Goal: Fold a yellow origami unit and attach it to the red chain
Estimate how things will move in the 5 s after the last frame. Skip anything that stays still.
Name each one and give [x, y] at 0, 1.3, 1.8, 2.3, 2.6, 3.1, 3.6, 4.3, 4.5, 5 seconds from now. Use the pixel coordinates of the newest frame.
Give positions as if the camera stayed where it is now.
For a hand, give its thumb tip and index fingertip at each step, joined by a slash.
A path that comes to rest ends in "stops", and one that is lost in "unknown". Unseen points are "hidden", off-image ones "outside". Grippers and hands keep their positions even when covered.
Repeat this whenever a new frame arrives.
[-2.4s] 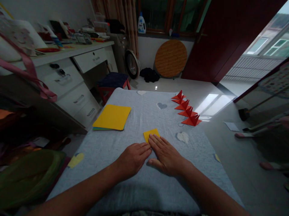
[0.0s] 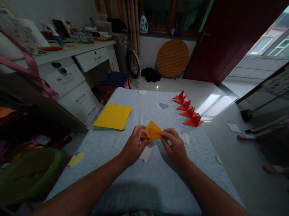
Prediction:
left hand: [147, 139]/[148, 136] [149, 144]/[153, 135] [151, 145]/[154, 135] [150, 147]/[153, 135] [149, 142]/[150, 130] [148, 143]/[151, 131] [149, 142]/[149, 144] [148, 146]/[152, 140] [148, 145]/[152, 138] [147, 141]/[150, 135]
right hand: [163, 138]/[159, 136] [160, 144]/[157, 138] [157, 146]/[155, 140] [160, 144]/[155, 136] [159, 144]/[155, 135] [164, 140]/[161, 134] [161, 140]/[159, 140] stops

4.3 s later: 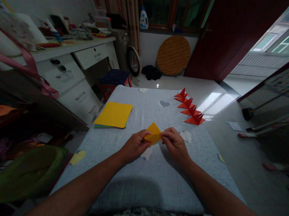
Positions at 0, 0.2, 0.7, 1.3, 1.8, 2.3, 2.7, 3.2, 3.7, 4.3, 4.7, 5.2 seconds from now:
left hand: [150, 144]/[153, 138] [149, 143]/[153, 136] [149, 139]/[152, 133] [151, 140]/[152, 132] [149, 141]/[153, 131] [150, 142]/[153, 131] [151, 142]/[154, 131] [156, 143]/[155, 134] [155, 143]/[157, 139] [148, 140]/[149, 126] [146, 141]/[151, 133] [153, 143]/[157, 144]
right hand: [163, 138]/[159, 137] [163, 138]/[159, 137] [163, 138]/[159, 138] [164, 138]/[160, 137] [162, 139]/[157, 137] [159, 143]/[154, 139] [158, 142]/[152, 139] [160, 142]/[155, 142] [160, 141]/[155, 140] [160, 141]/[154, 140] [159, 141]/[154, 141] [157, 141]/[153, 141]

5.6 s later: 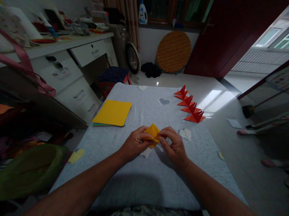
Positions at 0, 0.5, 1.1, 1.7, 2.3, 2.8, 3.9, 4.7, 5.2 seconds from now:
folded yellow origami paper: [153, 135] [153, 136] [155, 138] [154, 137] [154, 141] [153, 140] [152, 137] [150, 141] [152, 141]
left hand: [152, 141]/[156, 142] [152, 143]/[156, 145] [154, 145]/[157, 147] [154, 146]/[158, 147] [154, 147]/[155, 150] [153, 144]/[155, 135] [152, 137]/[152, 133] [152, 134]/[151, 138] [155, 138]/[152, 141]
right hand: [160, 138]/[157, 137] [159, 133]/[156, 135] [155, 138]/[156, 139] [155, 139]/[155, 137] [156, 138]/[156, 140] [157, 134]/[156, 136] [154, 142]/[155, 142] stops

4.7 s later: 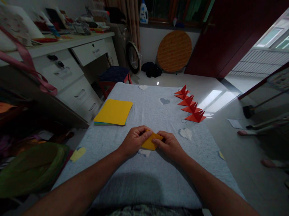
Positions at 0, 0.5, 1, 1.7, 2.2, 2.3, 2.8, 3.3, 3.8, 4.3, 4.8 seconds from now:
folded yellow origami paper: [151, 140] [153, 140] [150, 139] [150, 134] [152, 132] stops
left hand: [153, 133]/[152, 138] [156, 137]/[153, 140] [152, 131]/[151, 137] [154, 139]/[152, 131] [153, 138]/[152, 136] [153, 137]/[152, 135] [150, 137]/[150, 124] [151, 137]/[155, 136] [150, 137]/[154, 136] [149, 137]/[153, 136] [149, 139]/[153, 132]
right hand: [154, 140]/[156, 144] [153, 139]/[156, 142] [154, 139]/[156, 144] [156, 138]/[155, 141] [159, 136]/[157, 127] [160, 136]/[160, 124] [160, 137]/[158, 128] [162, 136]/[158, 130] [163, 133]/[162, 134] [163, 135]/[160, 135] [162, 136]/[156, 134]

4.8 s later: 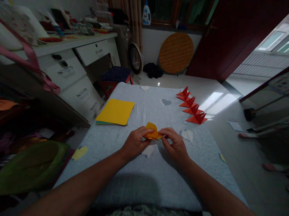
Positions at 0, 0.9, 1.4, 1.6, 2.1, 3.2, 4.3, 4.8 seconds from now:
folded yellow origami paper: [153, 132] [153, 130] [151, 130] [152, 130] [151, 131] [152, 136] [152, 139] [152, 136]
left hand: [150, 139]/[155, 132] [152, 137]/[156, 135] [150, 135]/[152, 135] [150, 136]/[153, 135] [148, 136]/[150, 136] [149, 142]/[151, 145] [149, 144]/[152, 145] [149, 142]/[151, 143]
right hand: [163, 137]/[158, 135] [164, 135]/[161, 131] [164, 136]/[160, 129] [164, 137]/[159, 130] [163, 138]/[156, 136] [162, 139]/[156, 138] [159, 140]/[158, 131] [158, 140]/[156, 135]

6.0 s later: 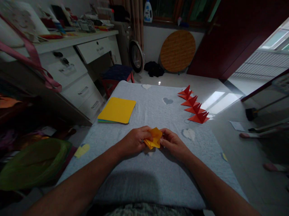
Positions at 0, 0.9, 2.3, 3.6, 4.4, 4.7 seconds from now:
folded yellow origami paper: [154, 139] [154, 139] [156, 137] [155, 131] [155, 133] [156, 136]
left hand: [152, 144]/[154, 144] [152, 145]/[155, 146] [154, 144]/[160, 144] [157, 140]/[156, 141] [156, 141]/[156, 142] [155, 144]/[157, 145]
right hand: [158, 140]/[157, 136] [157, 138]/[158, 139] [161, 136]/[162, 134] [162, 140]/[157, 138] [168, 134]/[164, 135] [162, 134]/[160, 139]

